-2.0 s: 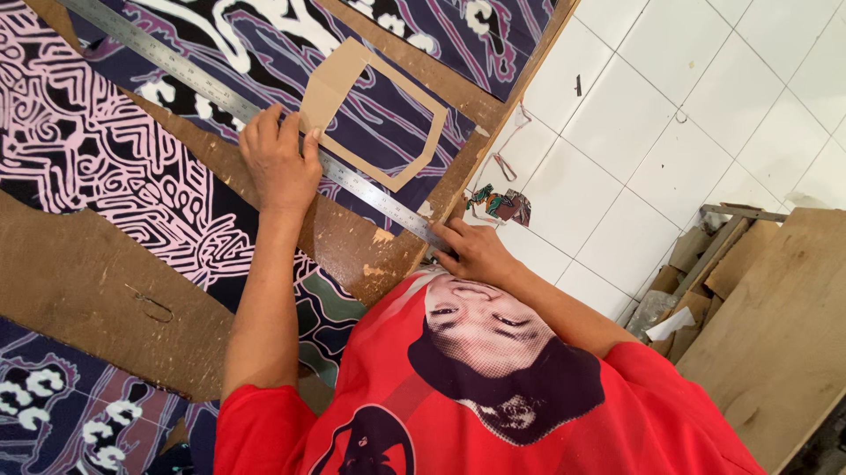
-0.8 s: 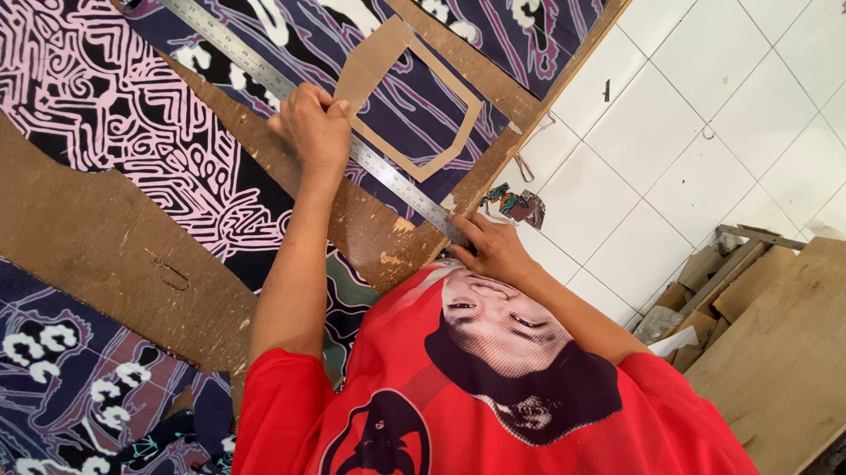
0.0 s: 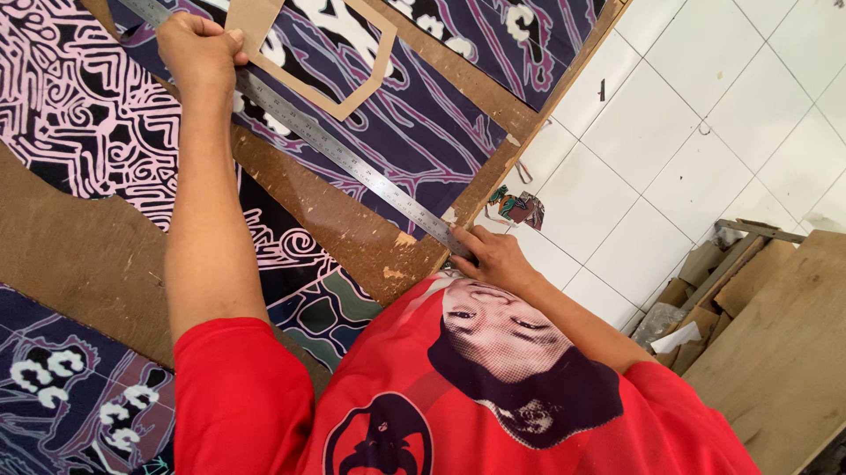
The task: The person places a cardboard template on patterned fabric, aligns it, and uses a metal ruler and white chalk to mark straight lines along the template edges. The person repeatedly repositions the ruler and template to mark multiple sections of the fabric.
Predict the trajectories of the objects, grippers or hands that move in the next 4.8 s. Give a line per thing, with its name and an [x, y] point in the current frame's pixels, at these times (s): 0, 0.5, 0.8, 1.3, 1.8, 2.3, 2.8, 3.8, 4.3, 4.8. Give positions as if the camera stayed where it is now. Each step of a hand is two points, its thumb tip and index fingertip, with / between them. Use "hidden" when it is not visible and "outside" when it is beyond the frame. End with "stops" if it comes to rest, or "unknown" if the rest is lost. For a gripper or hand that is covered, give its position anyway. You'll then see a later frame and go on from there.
cardboard pocket template: [315, 34] [317, 35] [313, 42] [323, 42] [321, 44] [321, 42] [320, 38] [321, 61] [313, 74] [305, 86]
long metal ruler: [246, 83] [250, 83] [248, 83] [257, 79] [261, 85] [258, 99] [247, 92] [253, 110] [341, 72] [417, 24]
left hand: [235, 32]/[225, 37] [238, 32]/[228, 35] [236, 32]/[225, 34] [248, 34]/[235, 34] [245, 40]/[240, 36] [243, 33]/[240, 28] [244, 25]/[243, 20] [244, 46]/[242, 46] unknown
right hand: [455, 261]/[454, 228] [458, 261]/[456, 228] [459, 261]/[455, 228] [461, 260]/[457, 228] [464, 258]/[453, 232] [465, 263]/[454, 236] [465, 264]/[454, 235] [467, 261]/[454, 234] [481, 207]/[474, 181] [502, 179]/[504, 149]

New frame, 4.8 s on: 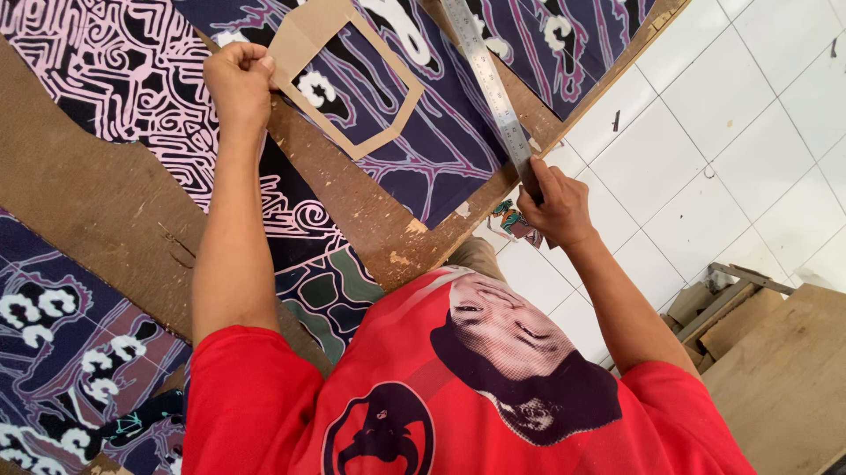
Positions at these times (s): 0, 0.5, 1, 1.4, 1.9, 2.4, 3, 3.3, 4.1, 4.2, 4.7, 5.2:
cardboard pocket template: [345, 74] [341, 71] [321, 54] [318, 47] [318, 46] [321, 48] [319, 47] [319, 46] [314, 43] stops
long metal ruler: [464, 26] [456, 28] [455, 25] [451, 8] stops
left hand: [271, 57]/[273, 54] [264, 54]/[263, 53] [239, 33]/[235, 31] [232, 25]/[233, 24] [237, 27]/[232, 24] [242, 30]/[237, 29] [242, 32]/[234, 35] [236, 36]/[236, 37] [237, 27]/[228, 29] stops
right hand: [526, 186]/[533, 156] [519, 194]/[526, 159] [508, 177]/[518, 155] [426, 152]/[422, 128] [391, 138]/[375, 101] [392, 138]/[378, 103] [393, 142]/[378, 106] [391, 139]/[379, 106] [378, 136]/[371, 99] stops

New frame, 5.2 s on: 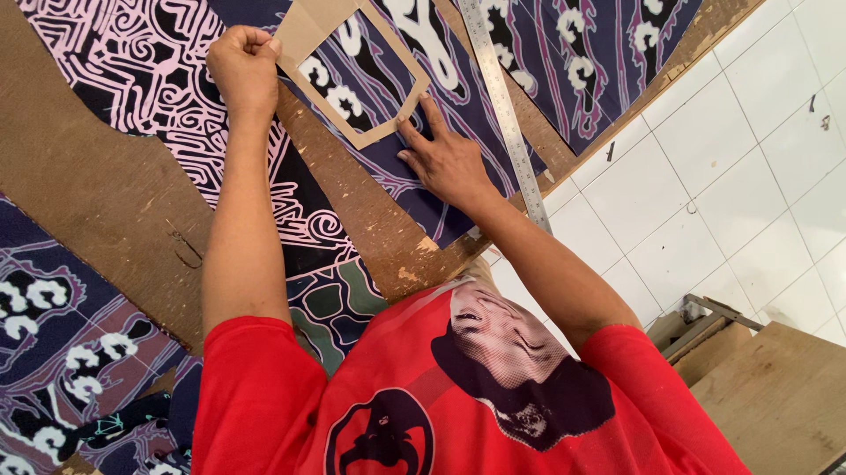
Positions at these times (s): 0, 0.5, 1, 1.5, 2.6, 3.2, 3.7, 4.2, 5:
cardboard pocket template: [350, 63] [354, 63] [366, 65] [365, 69] [361, 111] stops
long metal ruler: [480, 38] [480, 38] [480, 38] [495, 35] [595, 13] outside outside outside outside
left hand: [276, 42]/[273, 44] [279, 45]/[274, 50] [363, 118]/[333, 69] [370, 132]/[337, 79] [340, 229]/[294, 223] [312, 257]/[276, 249] [258, 191]/[221, 177] [239, 182]/[195, 170] [287, 180]/[244, 158]
right hand: [401, 158]/[400, 122] [399, 159]/[399, 120] [412, 161]/[414, 122] [527, 246]/[547, 220] [645, 144]/[661, 132] [714, 136]/[741, 130] [711, 131]/[733, 123] [721, 128]/[735, 114] [713, 112]/[737, 99]

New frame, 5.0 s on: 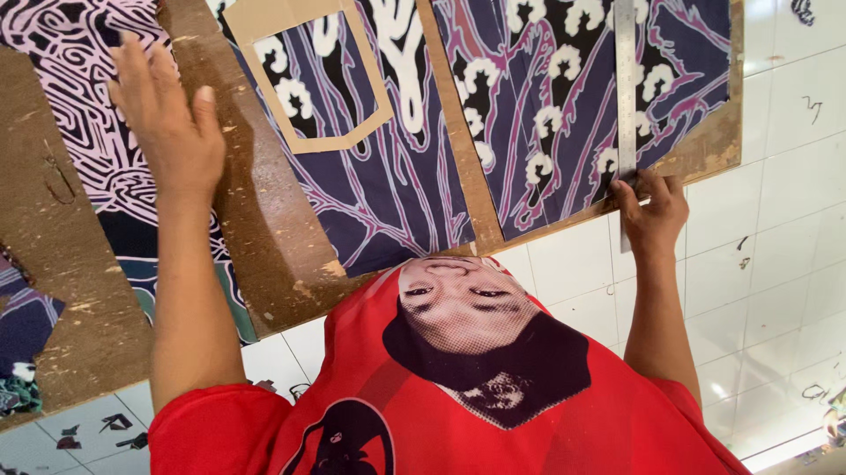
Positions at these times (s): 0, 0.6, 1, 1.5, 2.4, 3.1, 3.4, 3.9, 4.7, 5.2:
cardboard pocket template: [312, 63] [312, 63] [312, 63] [307, 55] [331, 56] [388, 58] outside outside [350, 7] [347, 5]
left hand: [200, 95]/[153, 48] [309, 158]/[281, 114] [309, 151]/[280, 111] [308, 151]/[280, 111] [283, 114]/[260, 84] unknown
right hand: [619, 181]/[639, 176] [471, 152]/[479, 142] [406, 130]/[413, 113] [391, 116]/[388, 102] [393, 95]/[403, 101] [449, 99]/[450, 99] [422, 34]/[426, 29] [417, 29]/[428, 24] [420, 31]/[427, 32] [422, 41]/[422, 39]

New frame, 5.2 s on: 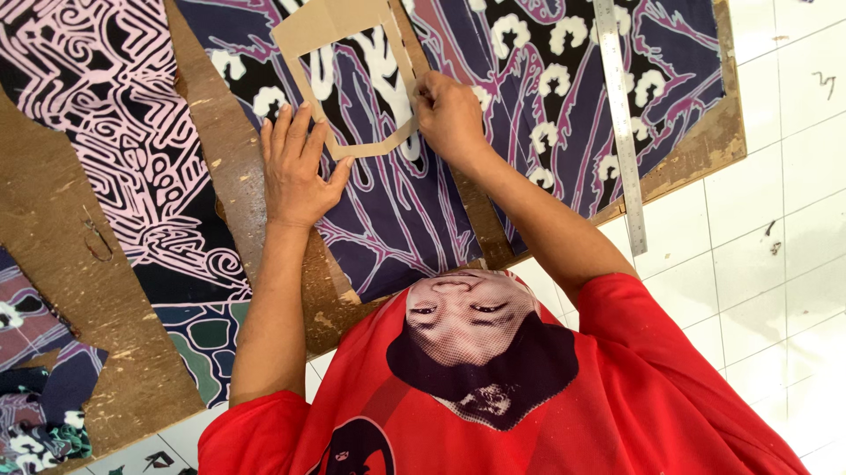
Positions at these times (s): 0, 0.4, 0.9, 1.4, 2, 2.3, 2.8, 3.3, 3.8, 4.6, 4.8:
long metal ruler: [612, 63] [612, 63] [612, 63] [612, 63] [612, 63] [612, 63] [612, 63] [612, 63] [608, 67] [628, 37] [643, 45]
right hand: [420, 98]/[421, 96] [421, 97]/[422, 94] [417, 101]/[418, 96] [441, 133]/[423, 115] [439, 133]/[423, 114] [437, 136]/[420, 117] [434, 134]/[417, 116] [437, 134]/[423, 113] [626, 186]/[642, 175] [658, 232]/[655, 228] [675, 230]/[671, 226]

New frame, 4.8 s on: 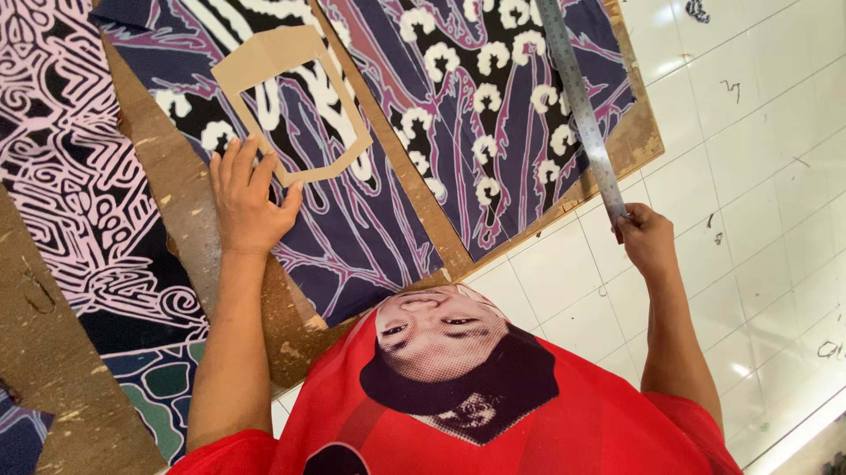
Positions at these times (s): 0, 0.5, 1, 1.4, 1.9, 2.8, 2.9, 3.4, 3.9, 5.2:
cardboard pocket template: [292, 106] [294, 107] [284, 114] [285, 111] [289, 132] [286, 94] [284, 91] [329, 134] [353, 150] [316, 198]
narrow purple patterned fabric piece: [287, 140] [287, 140] [287, 140] [287, 140] [287, 140] [287, 140] [287, 140] [277, 130] [274, 116] [270, 133]
left hand: [298, 185]/[275, 159] [299, 185]/[277, 159] [291, 192]/[268, 166] [291, 190]/[268, 163] [280, 193]/[261, 171] [288, 174]/[264, 148] [275, 161]/[254, 137] [210, 76]/[185, 42] [220, 97]/[189, 56] [112, 241]/[67, 223]
right hand: [620, 219]/[616, 215] [609, 208]/[625, 204] [601, 206]/[622, 196] [593, 174]/[602, 171] [363, 154]/[365, 145] [346, 116]/[351, 118] [348, 113]/[353, 117] [392, 150]/[395, 153] [419, 172]/[414, 165] [386, 221]/[380, 206]

